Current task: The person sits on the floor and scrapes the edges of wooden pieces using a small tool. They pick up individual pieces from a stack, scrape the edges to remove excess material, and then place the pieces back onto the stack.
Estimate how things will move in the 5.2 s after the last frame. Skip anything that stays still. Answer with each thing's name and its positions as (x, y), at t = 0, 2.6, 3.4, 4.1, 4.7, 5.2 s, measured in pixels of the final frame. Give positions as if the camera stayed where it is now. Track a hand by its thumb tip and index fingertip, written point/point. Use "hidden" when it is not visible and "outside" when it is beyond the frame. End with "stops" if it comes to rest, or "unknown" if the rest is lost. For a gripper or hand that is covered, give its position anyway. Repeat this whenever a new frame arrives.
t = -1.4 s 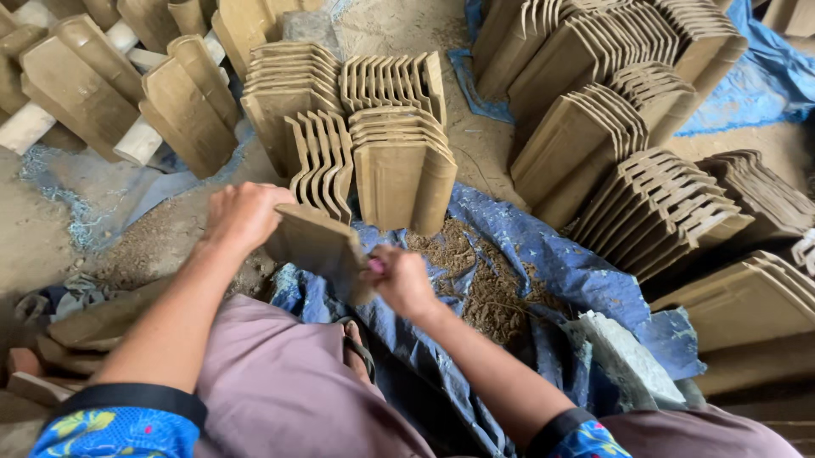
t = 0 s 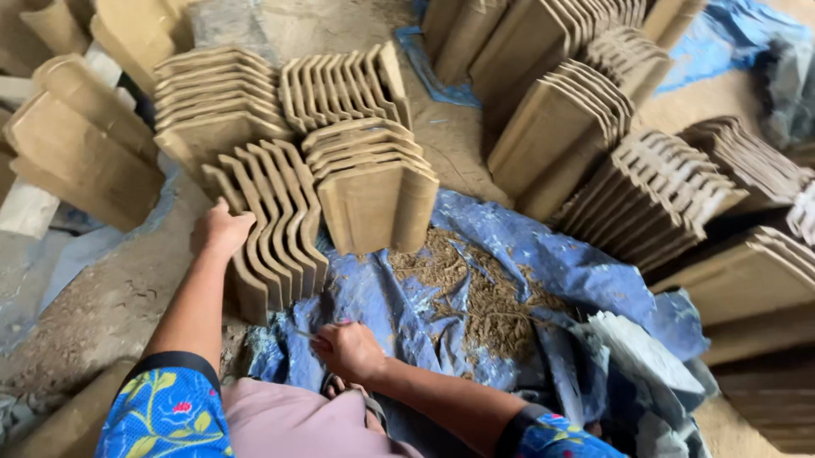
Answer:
curved tan clay roof tile: hidden outside outside outside outside (657, 403)
small scraping knife with pink-wrapped handle: (315, 338) hidden outside outside outside (739, 376)
left hand: (246, 217)/(231, 213) (629, 206)/(631, 189) outside outside outside (648, 400)/(641, 373)
right hand: (318, 342)/(329, 347) outside outside outside outside (742, 384)/(747, 390)

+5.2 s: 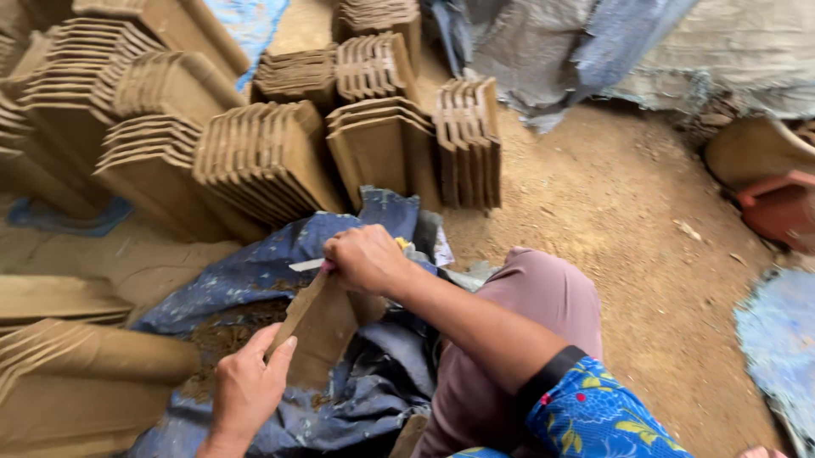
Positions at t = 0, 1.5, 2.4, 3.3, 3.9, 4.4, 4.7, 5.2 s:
curved tan clay roof tile: (325, 324) (257, 350) (259, 353) (267, 349) (276, 348) (273, 343) (271, 345) (270, 338)
small scraping knife with pink-wrapped handle: (323, 265) (289, 325) (297, 330) (253, 361) (301, 291) (313, 274) (303, 287) (260, 346)
left hand: (291, 345)/(284, 326) (214, 354)/(214, 357) (221, 360)/(222, 361) (229, 377)/(220, 350) (252, 366)/(239, 339) (249, 358)/(230, 334) (243, 362)/(227, 336) (228, 357)/(221, 332)
right hand: (329, 267)/(340, 264) (286, 326)/(288, 335) (291, 335)/(296, 334) (267, 368)/(268, 363) (316, 300)/(312, 297) (304, 279)/(315, 289) (302, 286)/(308, 307) (247, 346)/(267, 368)

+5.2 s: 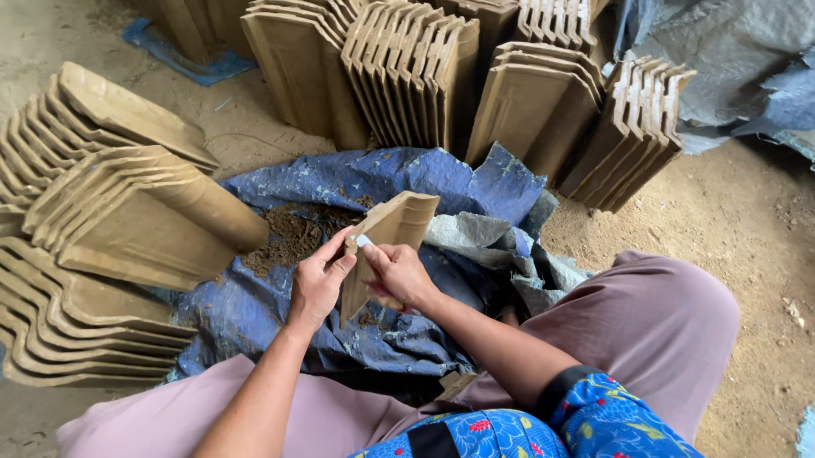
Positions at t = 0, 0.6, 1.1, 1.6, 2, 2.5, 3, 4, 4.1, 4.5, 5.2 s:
curved tan clay roof tile: (386, 248) (390, 244) (400, 255) (417, 250) (394, 251) (383, 246) (356, 273) (349, 272) (348, 273) (350, 276) (349, 284)
small scraping knife with pink-wrapped handle: (371, 251) (400, 224) (431, 200) (470, 207) (418, 206) (351, 256) (415, 240) (414, 256) (404, 260) (423, 242) (421, 245)
left hand: (354, 250)/(349, 224) (382, 260)/(369, 230) (389, 262)/(376, 234) (413, 265)/(400, 236) (375, 249)/(366, 226) (337, 243)/(332, 222) (346, 262)/(344, 244) (388, 270)/(359, 256) (388, 270)/(356, 256) (388, 273)/(357, 261) (385, 282)/(356, 268)
right hand: (361, 246)/(370, 274) (409, 236)/(408, 233) (440, 213)/(441, 210) (469, 209)/(471, 213) (417, 202)/(408, 222) (347, 247)/(354, 272) (414, 253)/(422, 256) (417, 268)/(418, 267) (415, 273)/(414, 272) (427, 255)/(426, 255) (427, 248)/(426, 254)

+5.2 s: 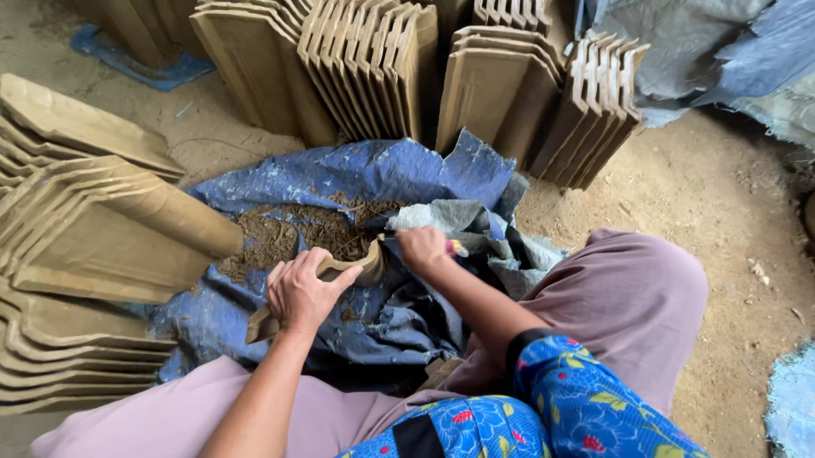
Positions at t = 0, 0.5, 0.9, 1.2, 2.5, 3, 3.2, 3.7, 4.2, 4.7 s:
curved tan clay roof tile: (323, 280) (327, 277) (309, 266) (307, 268) (307, 265) (303, 264) (307, 267) (308, 293) (322, 269) (341, 249)
small scraping knife with pink-wrapped handle: (397, 235) (409, 242) (348, 252) (356, 257) (405, 255) (343, 253) (391, 258) (404, 270) (401, 268) (333, 252)
left hand: (360, 274)/(330, 263) (323, 270)/(324, 264) (298, 275)/(278, 249) (304, 271)/(263, 252) (292, 276)/(253, 256) (306, 273)/(266, 250) (306, 276)/(266, 253) (217, 274)/(227, 289) (287, 291)/(280, 277) (312, 297)/(320, 277)
right hand: (404, 237)/(403, 244) (406, 243)/(412, 247) (353, 260)/(356, 260) (365, 265)/(363, 263) (410, 264)/(413, 269) (350, 265)/(353, 264) (392, 268)/(395, 270) (384, 275)/(395, 281) (390, 272)/(399, 271) (355, 264)/(347, 259)

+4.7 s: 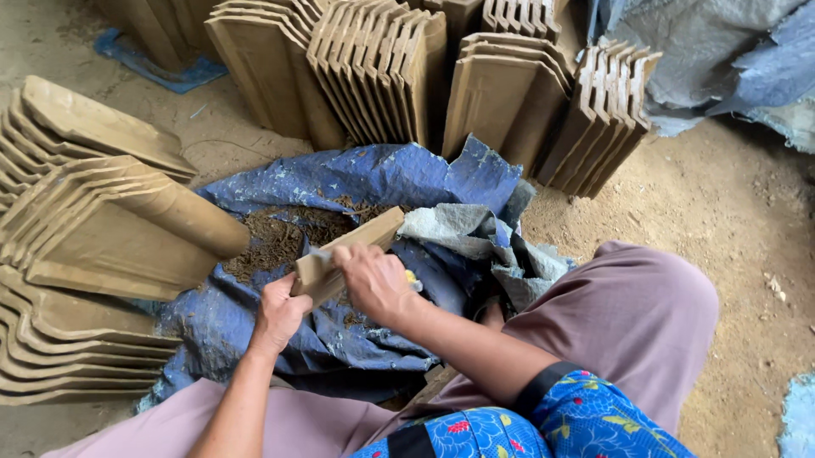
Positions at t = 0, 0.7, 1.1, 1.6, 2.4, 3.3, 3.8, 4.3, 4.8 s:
curved tan clay roof tile: (344, 254) (336, 262) (334, 260) (339, 254) (297, 284) (289, 294) (290, 287) (313, 273) (312, 275)
small scraping knife with pink-wrapped handle: (335, 257) (424, 225) (350, 257) (288, 312) (374, 238) (384, 260) (365, 266) (346, 240) (330, 250)
left hand: (313, 301)/(322, 281) (288, 308)/(297, 289) (296, 306)/(304, 292) (292, 297)/(294, 296) (234, 287)/(233, 303) (209, 304)/(210, 317) (310, 285)/(293, 265) (295, 293)/(280, 276) (308, 286)/(297, 256)
right hand: (356, 269)/(349, 264) (421, 220)/(427, 229) (340, 255)/(335, 274) (277, 298)/(289, 311) (376, 251)/(375, 248) (382, 267)/(381, 269) (364, 273)/(363, 275) (354, 252)/(353, 250) (346, 269)/(341, 261)

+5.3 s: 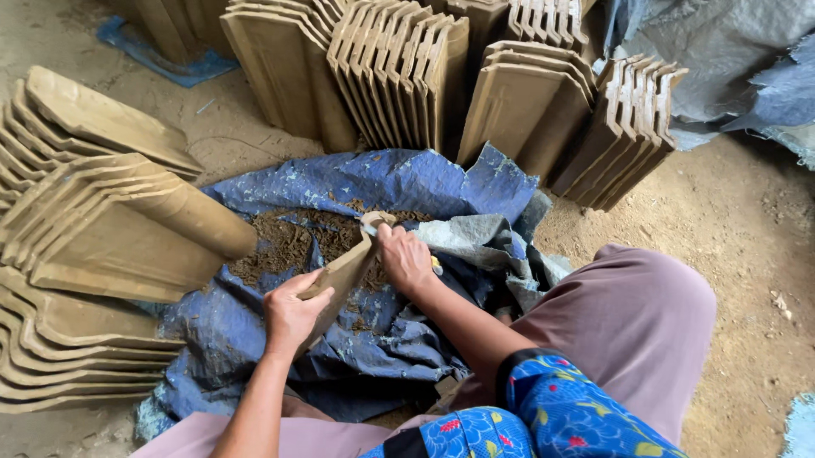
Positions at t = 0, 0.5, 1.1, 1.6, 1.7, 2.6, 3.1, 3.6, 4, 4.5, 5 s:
curved tan clay roof tile: (337, 280) (345, 273) (341, 271) (338, 274) (340, 276) (329, 278) (297, 323) (289, 319) (245, 350) outside outside
small scraping knife with pink-wrapped handle: (379, 234) (402, 220) (392, 220) (370, 252) (362, 262) (393, 219) (369, 278) (357, 280) (335, 293) (363, 282) (369, 282)
left hand: (331, 293)/(324, 271) (339, 294)/(331, 274) (331, 295)/(321, 273) (332, 291)/(322, 270) (335, 291)/(325, 270) (294, 304)/(285, 302) (243, 329)/(243, 330) (276, 343)/(269, 314) (212, 363)/(236, 343) outside/(8, 449) outside
right hand: (392, 246)/(389, 243) (408, 234)/(405, 236) (388, 216)/(393, 232) (359, 249)/(359, 267) (349, 264)/(350, 284) (378, 223)/(382, 227) (353, 286)/(358, 284) (343, 293)/(349, 292) (314, 302)/(317, 304) (348, 292)/(351, 296) (357, 288)/(370, 299)

